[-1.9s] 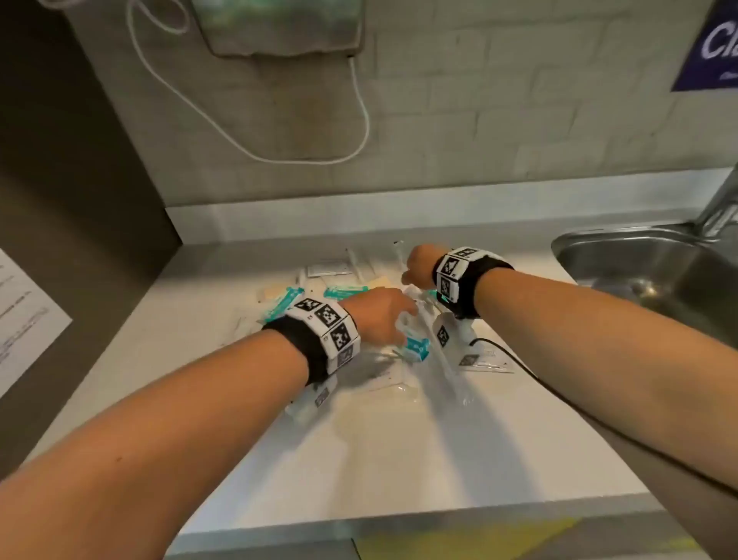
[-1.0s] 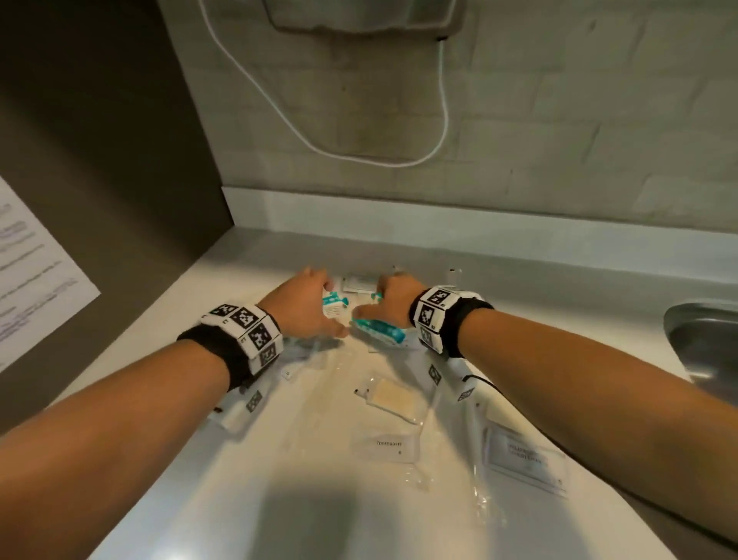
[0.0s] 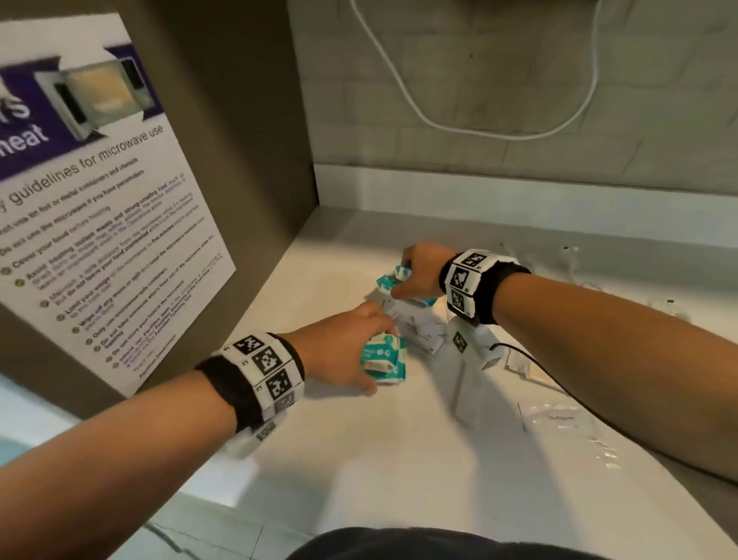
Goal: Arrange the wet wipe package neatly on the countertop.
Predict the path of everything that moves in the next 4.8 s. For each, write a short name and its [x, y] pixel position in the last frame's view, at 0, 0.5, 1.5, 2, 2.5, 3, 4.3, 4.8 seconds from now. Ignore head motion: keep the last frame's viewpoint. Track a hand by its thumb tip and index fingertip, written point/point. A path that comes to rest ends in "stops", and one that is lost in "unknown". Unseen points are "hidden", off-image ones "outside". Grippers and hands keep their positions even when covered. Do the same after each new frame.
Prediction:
teal wet wipe packet: [399, 275] [398, 279] [353, 254] [353, 244] [338, 254] [342, 260] [330, 258] [340, 255]
teal wet wipe packet: [390, 284] [386, 290] [340, 257] [344, 266] [344, 266] [344, 266] [332, 269] [325, 270]
teal wet wipe packet: [382, 344] [381, 334] [333, 292] [334, 288] [330, 293] [338, 293] [337, 291] [319, 289]
teal wet wipe packet: [382, 358] [379, 349] [334, 294] [335, 292] [332, 293] [328, 309] [328, 307] [313, 307]
teal wet wipe packet: [386, 372] [385, 366] [334, 305] [330, 309] [334, 308] [319, 326] [324, 327] [315, 328]
left hand: [382, 390]/[394, 342] [384, 385]/[388, 313] [325, 316]/[342, 275] [331, 296]/[333, 270] [323, 309]/[333, 275] [318, 340]/[331, 302] [327, 324]/[335, 288] [301, 321]/[285, 314]
right hand: [389, 292]/[407, 276] [388, 296]/[403, 276] [347, 270]/[354, 256] [335, 252]/[348, 250] [341, 259]/[337, 227] [348, 263]/[343, 255] [335, 264]/[335, 260] [327, 307]/[332, 298]

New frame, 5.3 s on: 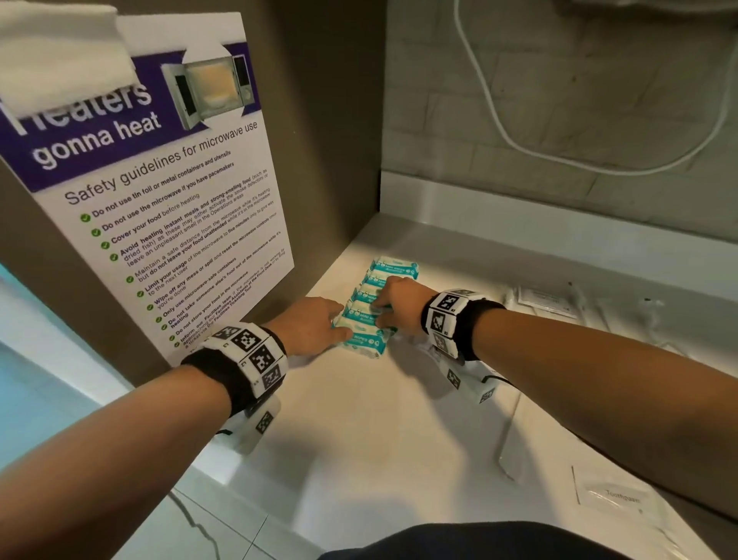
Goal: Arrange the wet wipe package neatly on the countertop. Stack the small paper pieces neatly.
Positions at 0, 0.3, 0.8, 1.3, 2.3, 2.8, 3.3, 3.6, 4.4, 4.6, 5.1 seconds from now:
teal wet wipe packet: [378, 282] [378, 282] [385, 281] [393, 286] stops
teal wet wipe packet: [367, 297] [366, 297] [376, 301] [385, 303] stops
teal wet wipe packet: [361, 316] [363, 317] [373, 319] hidden hidden [376, 321] stops
bunch of white paper sachets: hidden hidden hidden [462, 347] [492, 331] [696, 381] [676, 345] [665, 339] outside outside [690, 308]
white paper sachet: hidden hidden hidden [534, 296] [590, 304] outside outside outside outside outside hidden
left hand: [352, 330]/[346, 325] [354, 328]/[348, 315] [367, 322]/[364, 291] [469, 364]/[474, 340] [487, 335]/[485, 333] [688, 389]/[697, 378] [670, 354]/[664, 331] [666, 346]/[650, 328] [699, 371]/[700, 352] outside/[732, 334] [675, 279]/[693, 298]
right hand: [373, 316]/[374, 307] [373, 317]/[373, 307] [405, 301]/[390, 288] [556, 300]/[539, 282] [600, 325]/[595, 304] outside outside outside outside outside [704, 338]/[672, 284]

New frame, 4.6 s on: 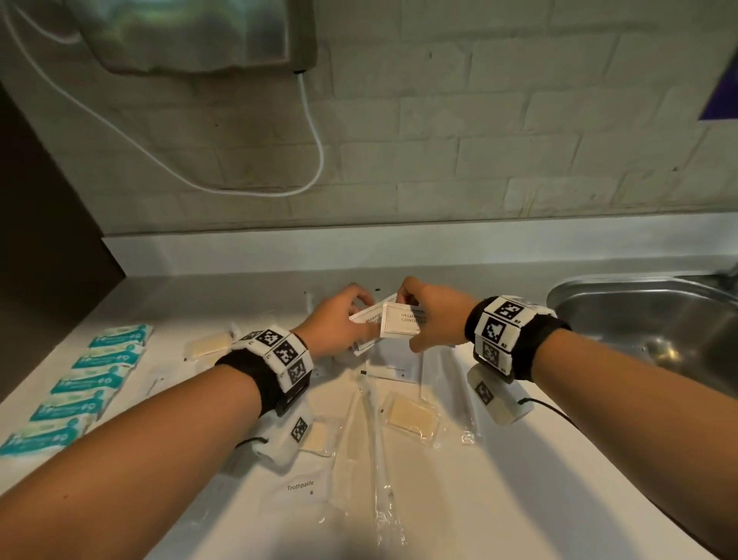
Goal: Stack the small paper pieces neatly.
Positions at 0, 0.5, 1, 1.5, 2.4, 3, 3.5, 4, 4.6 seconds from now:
bunch of white paper sachets: [386, 321] [298, 303] [221, 306] [195, 316] [98, 315] [106, 324] [103, 326] [135, 326] [156, 370]
white toothpaste sachet: hidden hidden hidden hidden [133, 398] [133, 398] [133, 398] [187, 410] [205, 425]
comb in long clear wrapper: [224, 463] [224, 463] [224, 463] [224, 463] [224, 463] [218, 471] [209, 487] stops
left hand: [381, 326]/[375, 304] [279, 283]/[302, 293] [225, 301]/[227, 273] [179, 305]/[184, 287] [99, 337]/[103, 289] [105, 343]/[114, 298] [103, 348]/[113, 298] [134, 349]/[145, 300] [160, 388]/[175, 343]
right hand: [409, 347]/[401, 305] [309, 324]/[281, 287] [231, 350]/[218, 257] [226, 346]/[210, 297] [190, 352]/[184, 306] [215, 398]/[220, 370] [160, 393]/[155, 365] [189, 423]/[200, 407] [149, 403]/[183, 353]

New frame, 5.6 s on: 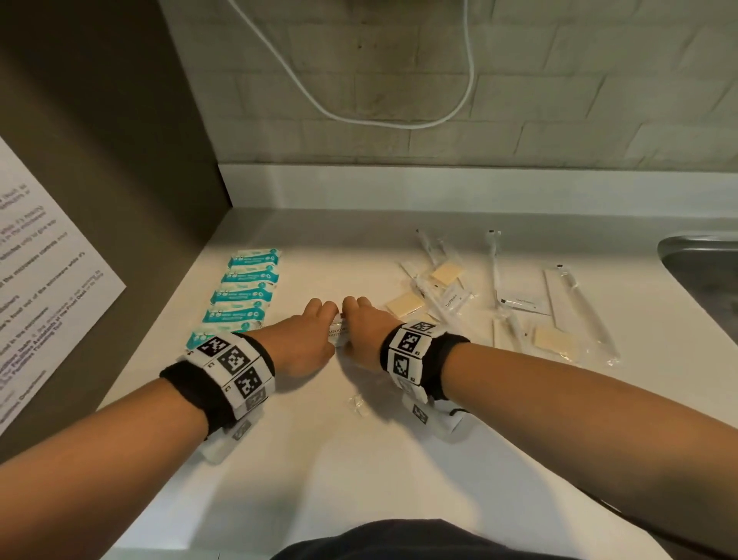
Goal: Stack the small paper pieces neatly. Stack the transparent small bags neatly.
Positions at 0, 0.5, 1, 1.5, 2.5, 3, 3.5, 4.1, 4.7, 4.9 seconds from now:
bunch of white paper sachets: [338, 330] [334, 330] [330, 262] [334, 264] stops
bunch of clear bags with beige contents: hidden hidden hidden hidden [411, 302] [416, 301] [416, 286] [381, 268] [391, 239] [408, 243]
clear bag with beige contents: hidden hidden hidden hidden hidden [463, 351] [447, 286] hidden hidden hidden
clear bag with beige contents: hidden hidden hidden hidden hidden [433, 331] [433, 331] [413, 333] hidden hidden
clear bag with beige contents: [445, 274] [445, 274] [445, 274] [445, 274] [445, 274] [445, 274] [445, 274] [445, 274] [427, 254] [437, 272]
left hand: [330, 341]/[333, 325] [316, 331]/[321, 316] [311, 260]/[300, 240] [319, 258]/[305, 242] [419, 310]/[402, 291] [419, 315]/[412, 288] [416, 296]/[429, 277] [375, 259]/[377, 245] [383, 231]/[387, 216] [399, 237]/[403, 223]
right hand: [347, 340]/[346, 317] [360, 329]/[353, 320] [349, 271]/[350, 259] [347, 268]/[360, 252] [458, 354]/[447, 330] [473, 372]/[462, 337] [460, 303]/[449, 272] [418, 326]/[404, 309] [449, 249]/[444, 243] [462, 266]/[446, 255]

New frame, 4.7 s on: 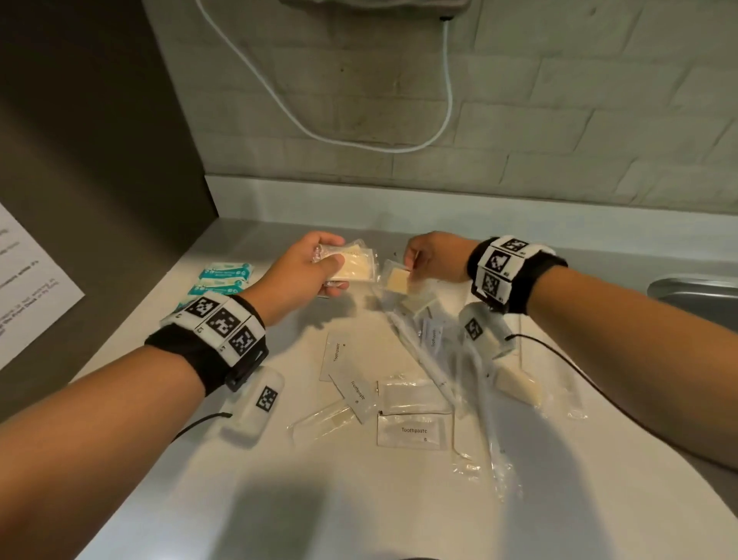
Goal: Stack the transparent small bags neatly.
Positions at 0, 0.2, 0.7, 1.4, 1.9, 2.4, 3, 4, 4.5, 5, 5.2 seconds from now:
bunch of clear bags with beige contents: [349, 266] [367, 271] [378, 275] [425, 312] [417, 336] [417, 376] [378, 453] [386, 466] [382, 465] [335, 367] [311, 337]
clear bag with beige contents: [398, 279] [411, 298] [416, 301] hidden hidden hidden hidden hidden hidden hidden hidden
clear bag with beige contents: [519, 386] [519, 386] [519, 386] [522, 400] [503, 391] hidden hidden hidden hidden hidden hidden
left hand: [341, 257]/[347, 242] [359, 264]/[364, 250] [370, 270]/[379, 255] [421, 305]/[433, 293] [411, 327]/[421, 311] [435, 343]/[431, 344] [368, 474]/[372, 429] [377, 488]/[380, 447] [373, 481]/[373, 451] [323, 383]/[322, 356] [300, 349]/[300, 331]
right hand: [413, 279]/[408, 272] [429, 296]/[416, 283] [433, 309]/[434, 291] [522, 411]/[524, 354] [514, 404]/[513, 377] [420, 381]/[424, 334] [392, 479]/[393, 436] [404, 487]/[396, 453] [399, 486]/[390, 446] [351, 384]/[344, 354] [324, 355]/[319, 332]

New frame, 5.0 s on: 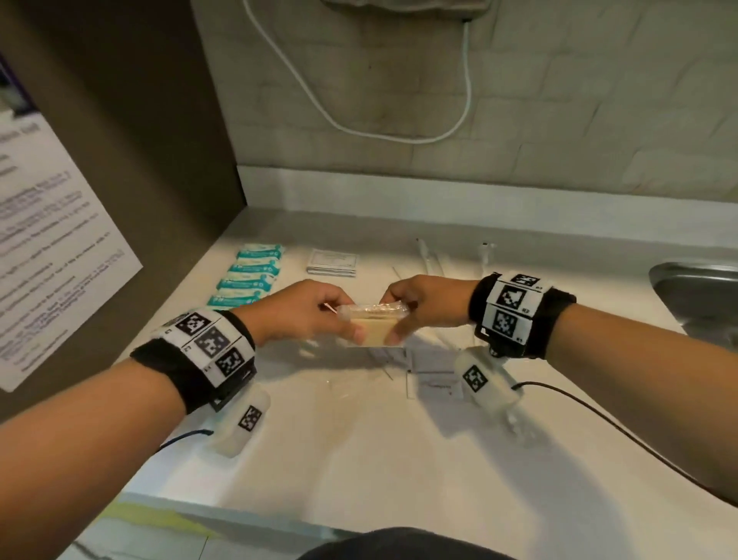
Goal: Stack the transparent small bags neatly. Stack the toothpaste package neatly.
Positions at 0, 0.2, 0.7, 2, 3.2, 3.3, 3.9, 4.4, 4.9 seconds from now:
bunch of clear bags with beige contents: [372, 324] [347, 299] [318, 282] [320, 283] hidden hidden hidden [332, 287] [332, 287]
white toothpaste sachet: [436, 386] [436, 386] [436, 386] [436, 386] hidden hidden [435, 387] [436, 409] [440, 425]
white toothpaste sachet: hidden hidden hidden hidden [369, 320] [369, 321] [405, 286] [433, 311] [435, 318]
white toothpaste sachet: [378, 348] [378, 348] [378, 348] [378, 348] [378, 348] [378, 348] [406, 293] [415, 328] [421, 335]
left hand: [364, 335]/[361, 315] [341, 310]/[337, 297] [316, 282]/[299, 266] [313, 301]/[313, 270] [370, 333]/[370, 311] [372, 336]/[377, 303] [403, 283]/[406, 273] [439, 310]/[443, 294] [448, 309]/[458, 291]
right hand: [387, 338]/[379, 315] [361, 316]/[355, 298] [329, 292]/[337, 280] [340, 300]/[340, 279] [391, 356]/[402, 353] [392, 357]/[405, 348] [450, 393]/[441, 374] [452, 412]/[444, 397] [463, 423]/[443, 408]

